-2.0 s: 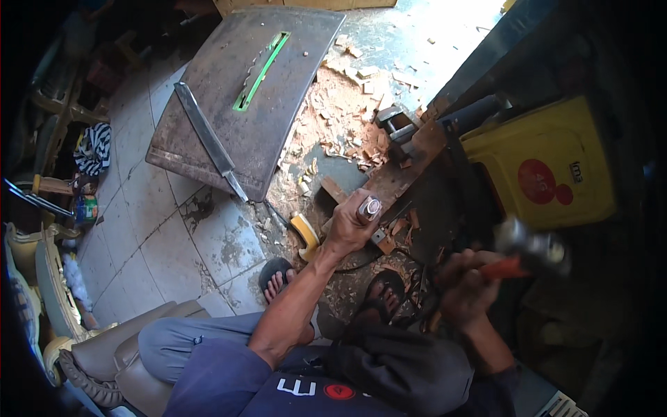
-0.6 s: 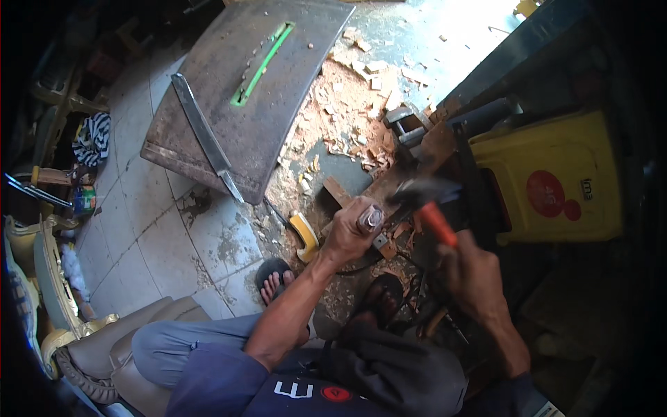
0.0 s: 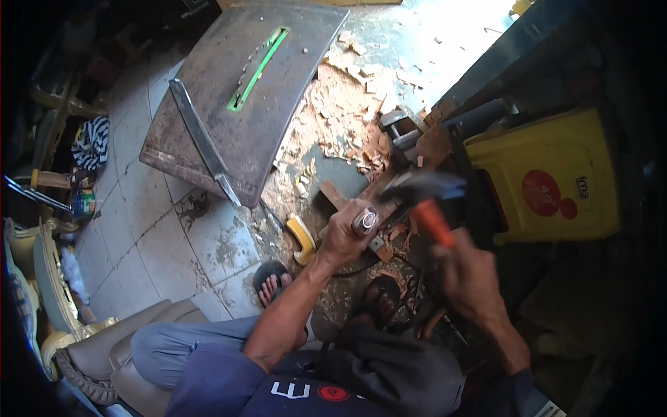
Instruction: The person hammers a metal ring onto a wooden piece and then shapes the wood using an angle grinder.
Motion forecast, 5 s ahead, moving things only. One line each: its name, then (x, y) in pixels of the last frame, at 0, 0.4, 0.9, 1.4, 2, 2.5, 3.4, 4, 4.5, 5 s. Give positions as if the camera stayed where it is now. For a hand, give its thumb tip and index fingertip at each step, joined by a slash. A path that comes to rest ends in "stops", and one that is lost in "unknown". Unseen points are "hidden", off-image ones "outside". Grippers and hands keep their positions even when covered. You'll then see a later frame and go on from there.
curved wooden handle with metal ring: (361, 224) (362, 227) (350, 227) (352, 223) (350, 224) (338, 220) (338, 223) (363, 233) (343, 206) (340, 211)
claw hammer with orange handle: (431, 221) (478, 223) (418, 249) (397, 238) (407, 237) (405, 244) (408, 227) (404, 257) (423, 251) (409, 234)
left hand: (377, 226)/(374, 212) (373, 223)/(368, 207) (354, 239)/(363, 208) (359, 234)/(363, 204) (355, 239)/(362, 209) (342, 237)/(350, 204) (344, 236)/(351, 206) (379, 243)/(381, 221) (357, 224)/(350, 200) (352, 224)/(345, 197)
right hand: (443, 250)/(453, 249) (458, 247)/(458, 245) (408, 269)/(416, 255) (402, 258)/(410, 250) (402, 261)/(410, 251) (403, 264)/(405, 259) (409, 248)/(411, 253) (416, 287)/(426, 278) (416, 272)/(421, 269) (400, 252)/(405, 246)

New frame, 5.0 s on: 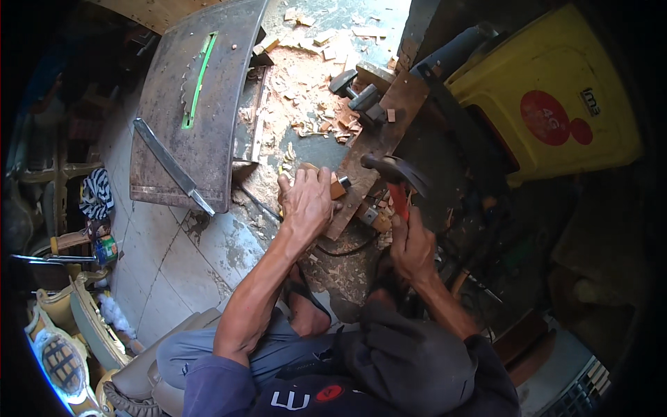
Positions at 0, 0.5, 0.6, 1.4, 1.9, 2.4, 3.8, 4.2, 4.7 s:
curved wooden handle with metal ring: (324, 190) (323, 192) (326, 191) (368, 211) (363, 205) (324, 187) (356, 171) (348, 177) (359, 174)
claw hammer with orange handle: (399, 197) (388, 190) (393, 209) (402, 218) (451, 264) (407, 202) (429, 236) (388, 192) (392, 193)
left hand: (341, 200)/(325, 174) (337, 198)/(324, 173) (338, 199)/(324, 175) (376, 217)/(377, 184) (375, 212)/(373, 190) (354, 191)/(333, 172) (370, 167)/(356, 152) stops
right hand: (393, 219)/(399, 211) (391, 215)/(399, 204) (385, 218)/(395, 206) (425, 245)/(425, 225) (421, 250)/(434, 244) (407, 225)/(410, 214) (405, 228)/(415, 213) (407, 218)/(413, 210) (410, 216)/(419, 209)

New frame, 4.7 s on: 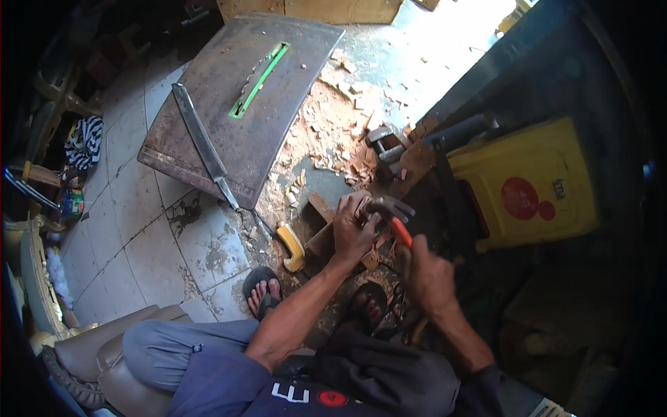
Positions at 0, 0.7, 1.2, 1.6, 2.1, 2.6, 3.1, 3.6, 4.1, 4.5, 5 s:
curved wooden handle with metal ring: (364, 214) (361, 215) (355, 217) (364, 217) (418, 235) (398, 250) (378, 218) (352, 168) (367, 104) (365, 177) (357, 179)
claw hammer with orange handle: (401, 231) (442, 254) (416, 218) (424, 259) (410, 315) (410, 315) (410, 315) (410, 315) hidden hidden hidden
left hand: (372, 213)/(365, 197) (372, 215)/(367, 199) (368, 215)/(362, 199) (361, 212)/(364, 195) (372, 199)/(421, 204) (402, 251)/(398, 218) (385, 214)/(376, 189) (365, 159)/(358, 131) (369, 92)/(363, 63) (219, 110)/(253, 107) (269, 127)/(295, 124)
right hand: (408, 252)/(414, 249) (412, 254)/(420, 255) (414, 244)/(425, 243) (416, 273)/(415, 276) (437, 289)/(425, 283) (409, 255)/(387, 256) (410, 294)/(408, 291) (419, 298)/(419, 291) (478, 157)/(510, 106) (329, 172)/(351, 155) (313, 171)/(332, 140)

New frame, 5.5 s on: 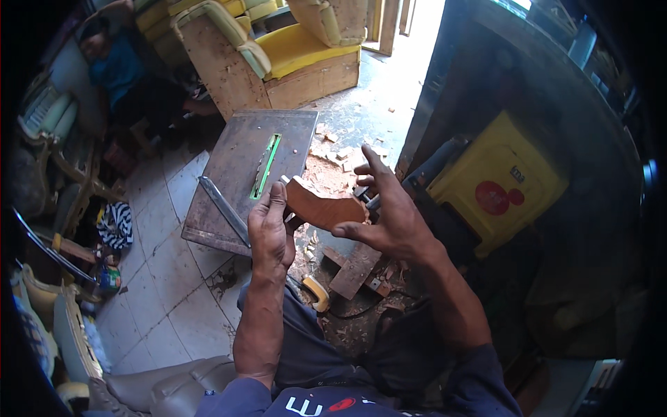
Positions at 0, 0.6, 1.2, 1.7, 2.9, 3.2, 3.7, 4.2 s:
curved wooden handle with metal ring: (322, 208) (310, 198) (305, 196) (308, 205) (309, 207) (307, 209) stops
left hand: (277, 186)/(292, 184) (283, 182)/(289, 172) (278, 182)/(286, 172) (287, 183)/(296, 173) (294, 191)/(296, 176) stops
right hand: (335, 238)/(364, 150) (336, 233)/(340, 177) (332, 236)/(328, 199) (329, 248)/(324, 192) (347, 212)/(348, 198) (348, 212)/(349, 203) (349, 212)/(350, 206) (341, 226)/(343, 206)

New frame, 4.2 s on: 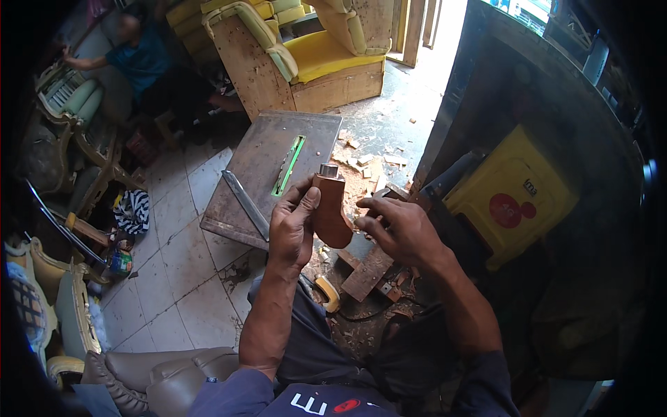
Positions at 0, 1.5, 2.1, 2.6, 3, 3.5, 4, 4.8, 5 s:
curved wooden handle with metal ring: (329, 210) (334, 213) (332, 214) (332, 215) (331, 215) (331, 216) (336, 216) (354, 286) (346, 289)
left hand: (313, 189)/(319, 176) (307, 191)/(332, 187) (316, 197)/(328, 186) (319, 200)/(329, 188) (320, 204)/(328, 190) (316, 210)/(325, 189) (320, 231)/(329, 197) (360, 291)/(355, 277) (356, 297)/(350, 283)
right hand: (358, 224)/(362, 205) (329, 236)/(340, 219) (324, 238)/(342, 218) (321, 246)/(340, 216) (326, 247)/(342, 217) (332, 246)/(343, 217) (344, 238)/(344, 196) (446, 294)/(450, 288) (438, 339)/(444, 336)

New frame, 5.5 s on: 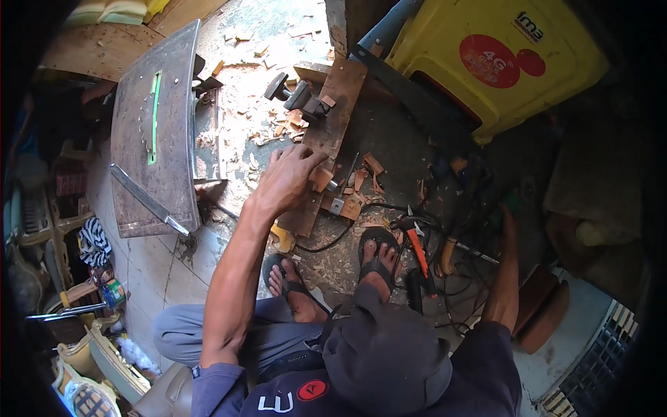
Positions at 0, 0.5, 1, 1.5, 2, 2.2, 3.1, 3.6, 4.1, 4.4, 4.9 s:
curved wooden handle with metal ring: (311, 173) (304, 171) (304, 171) (304, 171) (321, 166) stops
green angle grinder: (511, 202) (490, 216) (464, 229) (441, 223) (393, 226) (388, 221) (386, 219) (388, 218) (390, 217) (388, 222) (387, 222)
left hand: (308, 187)/(323, 160) (458, 268)/(442, 216) (430, 296)/(428, 233) (389, 262)/(393, 232) (325, 192)/(331, 162) stops
right hand: (502, 205)/(500, 205) (465, 223)/(488, 203) (475, 223)/(452, 202) (436, 221)/(433, 202) (396, 236)/(395, 207) (394, 233)/(395, 202) (395, 232)/(399, 199) (398, 230)/(398, 201) (399, 229)/(396, 202) (397, 232)/(396, 201) (395, 234)/(394, 203)

